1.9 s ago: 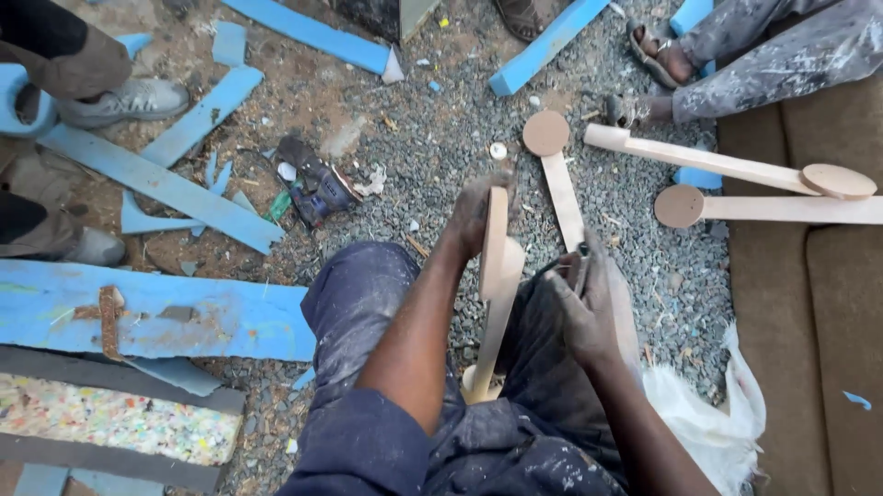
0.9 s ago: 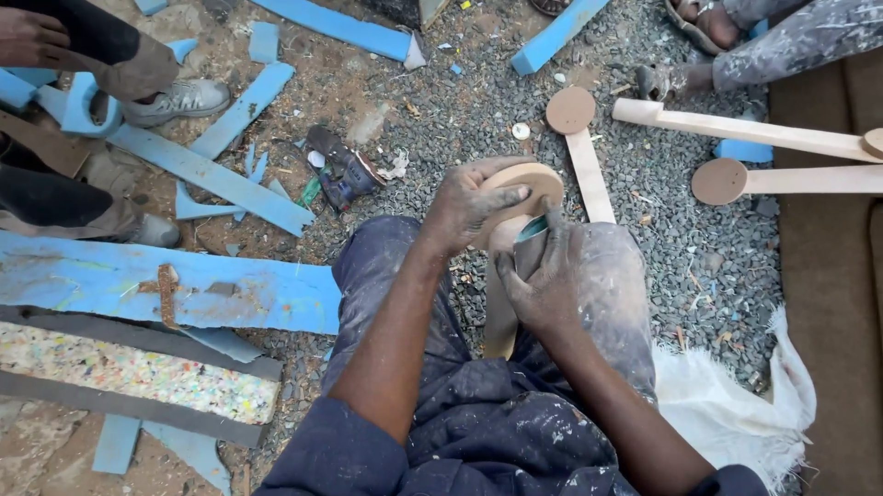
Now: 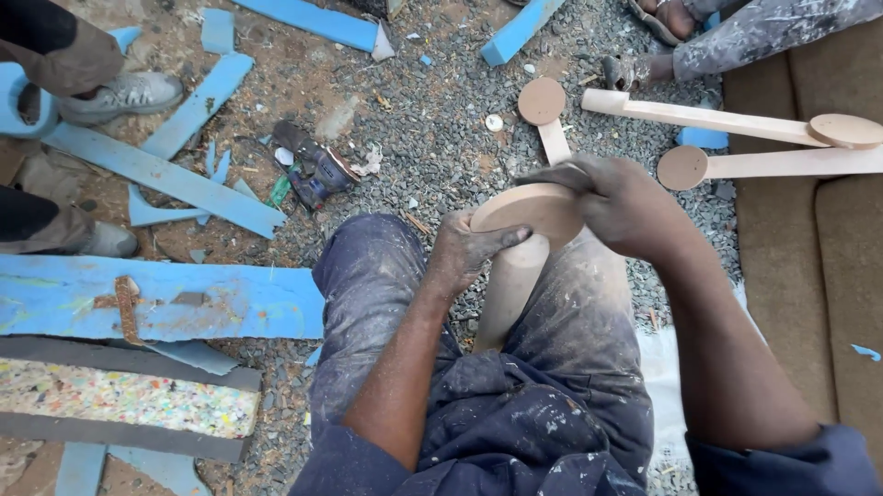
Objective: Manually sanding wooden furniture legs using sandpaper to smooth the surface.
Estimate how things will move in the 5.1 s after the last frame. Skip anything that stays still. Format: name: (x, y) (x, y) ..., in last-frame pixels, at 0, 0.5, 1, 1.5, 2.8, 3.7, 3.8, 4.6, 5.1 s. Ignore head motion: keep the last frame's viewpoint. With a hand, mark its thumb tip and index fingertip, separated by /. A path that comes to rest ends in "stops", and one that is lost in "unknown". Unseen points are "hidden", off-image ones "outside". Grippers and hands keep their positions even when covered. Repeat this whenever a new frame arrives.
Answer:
wooden furniture leg with round disc: (519, 262) (527, 264) (525, 256) (516, 256) (500, 242) (494, 237) (492, 236) (496, 235) (503, 224)
folded sheet of sandpaper: (552, 179) (530, 174) (582, 191) (549, 193) (543, 164) (536, 235) (537, 236) (610, 139) (564, 228)
left hand: (526, 239)/(513, 221) (538, 241)/(523, 224) (528, 237)/(517, 225) (519, 231)/(507, 220) (489, 213)/(488, 204) (488, 204)/(487, 193) (487, 204)/(488, 196) (465, 192)/(490, 200) (489, 200)/(489, 202)
right hand: (589, 200)/(557, 197) (562, 215)/(527, 172) (605, 221)/(572, 172) (580, 225)/(551, 171) (552, 209)/(542, 148) (534, 259)/(530, 239) (535, 254)/(534, 244) (601, 172)/(602, 148) (587, 192)/(584, 213)

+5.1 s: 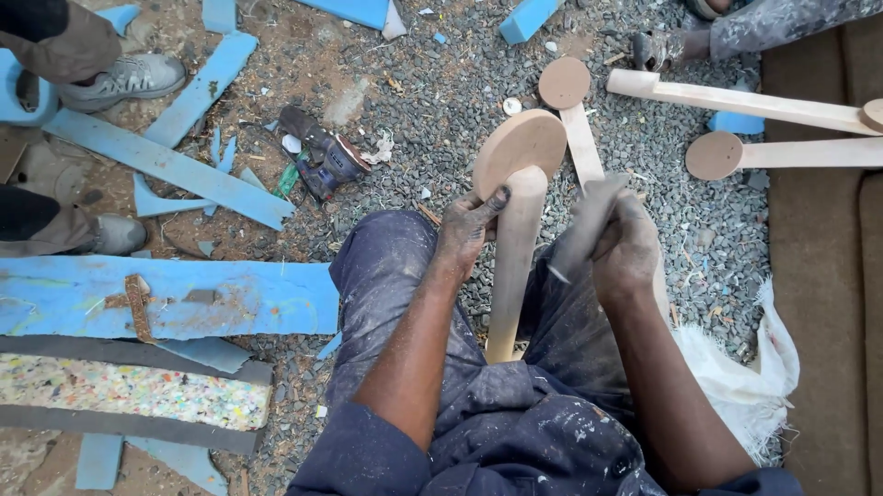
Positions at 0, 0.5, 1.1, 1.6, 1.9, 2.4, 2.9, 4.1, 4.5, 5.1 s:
wooden furniture leg with round disc: (519, 218) (507, 220) (503, 229) (512, 204) (510, 199) (485, 203) (491, 203) (493, 168) (487, 164) (480, 168)
folded sheet of sandpaper: (586, 227) (552, 268) (537, 296) (531, 277) (519, 284) (529, 273) (490, 225) (488, 219) (496, 206) (524, 164)
left hand: (504, 193)/(504, 193) (502, 185)/(514, 190) (489, 126)/(522, 122) (472, 185)/(489, 167) (499, 204)/(494, 191) (446, 153)/(476, 178) (483, 173)/(488, 179) (480, 155)/(477, 134) (479, 140)/(474, 133) (468, 137)/(462, 131)
right hand: (614, 189)/(610, 211) (515, 214)/(509, 211) (492, 260)/(493, 224) (488, 234)/(509, 210) (494, 222)/(519, 203) (511, 210)/(516, 196) (462, 167)/(443, 152) (477, 155)/(452, 127) (493, 135)/(471, 107) (508, 94)/(491, 95)

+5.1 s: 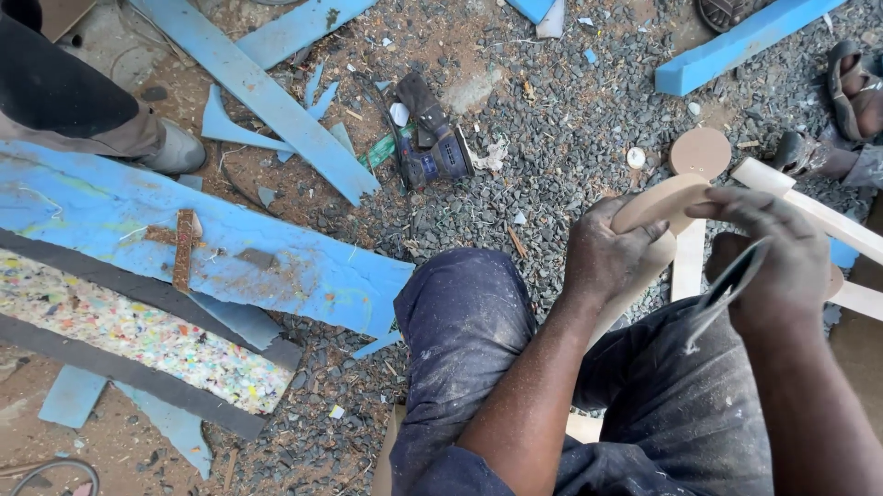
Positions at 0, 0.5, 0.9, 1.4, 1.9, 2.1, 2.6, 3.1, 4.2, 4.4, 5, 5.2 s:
wooden furniture leg with round disc: (648, 262) (618, 304) (609, 315) (639, 289) (643, 294) (643, 293) (642, 293) (642, 295) (636, 312) (634, 309) (639, 303) (632, 300)
folded sheet of sandpaper: (726, 292) (674, 261) (664, 278) (805, 218) (691, 214) (682, 213) (665, 205) (661, 208) (646, 246) (650, 230) (694, 225) (681, 213)
left hand: (656, 225)/(640, 207) (650, 205)/(643, 208) (623, 206)/(637, 205) (663, 242)/(651, 226) (668, 248)/(658, 214) (668, 250)/(658, 217) (674, 252)/(662, 227) (668, 259)/(665, 236) (657, 251)/(663, 231) (659, 252)/(662, 233) (670, 252)/(661, 222) (662, 245)/(647, 221)
right hand: (743, 205)/(719, 196) (794, 233)/(710, 217) (644, 258)/(693, 243) (776, 229)/(774, 191) (696, 219)/(680, 186) (689, 225)/(659, 202) (687, 216)/(647, 197) (683, 218)/(646, 197) (675, 247)/(650, 252) (676, 243)/(650, 238) (714, 235)/(678, 198) (709, 233)/(670, 196)

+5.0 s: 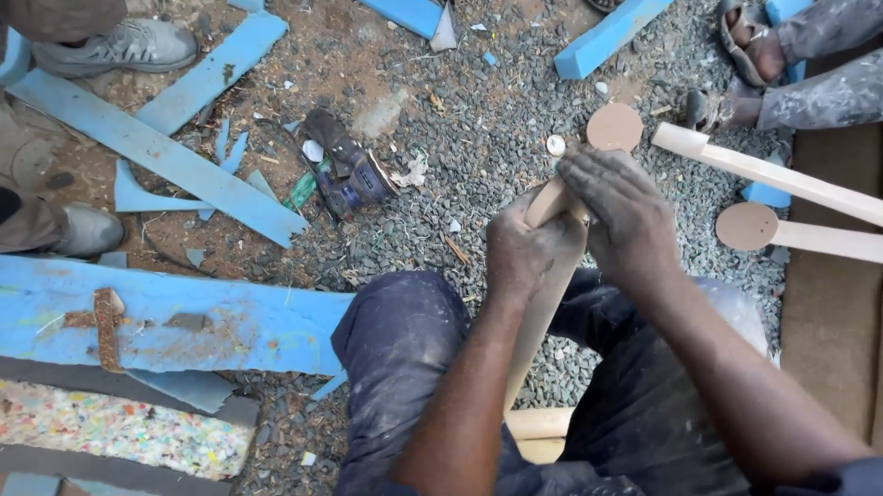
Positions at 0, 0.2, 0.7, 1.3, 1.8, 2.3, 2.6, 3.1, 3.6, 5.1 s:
wooden furniture leg with round disc: (555, 276) (549, 274) (550, 265) (550, 271) (549, 266) (552, 269) (556, 268) (558, 258) (542, 265) (540, 264)
folded sheet of sandpaper: (579, 193) (573, 181) (579, 178) (549, 204) (553, 182) (561, 177) (579, 176) (582, 157) (584, 163) (582, 183)
left hand: (570, 221)/(560, 194) (564, 216)/(550, 195) (560, 210)/(544, 190) (551, 217)/(550, 203) (557, 210)/(543, 191) (557, 209)/(543, 198) (557, 212)/(551, 206) (563, 212)/(557, 208) (537, 211)/(533, 203) (543, 215)/(533, 191)
right hand: (600, 198)/(558, 171) (604, 195)/(558, 167) (594, 177)/(563, 166) (563, 191)/(535, 197) (573, 175)/(548, 182) (580, 177)/(555, 176) (585, 174)/(562, 163) (613, 155)/(559, 150) (619, 190)/(568, 144) (544, 171)/(568, 144)

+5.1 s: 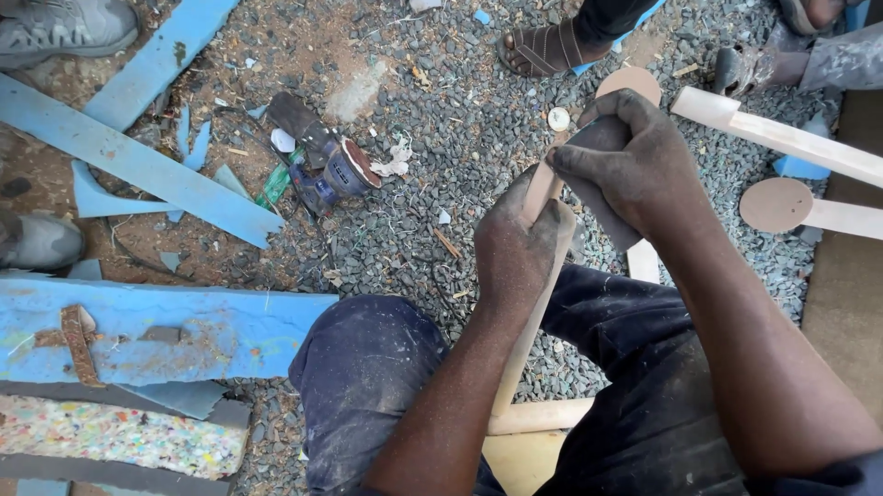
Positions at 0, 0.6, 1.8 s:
wooden furniture leg with round disc: (548, 269) (550, 266) (630, 260)
folded sheet of sandpaper: (602, 176) (604, 178) (621, 313)
left hand: (553, 211)/(543, 181) (558, 211)/(553, 176) (568, 236)/(542, 217)
right hand: (556, 162)/(587, 125) (558, 159)/(583, 139) (608, 244)/(625, 264)

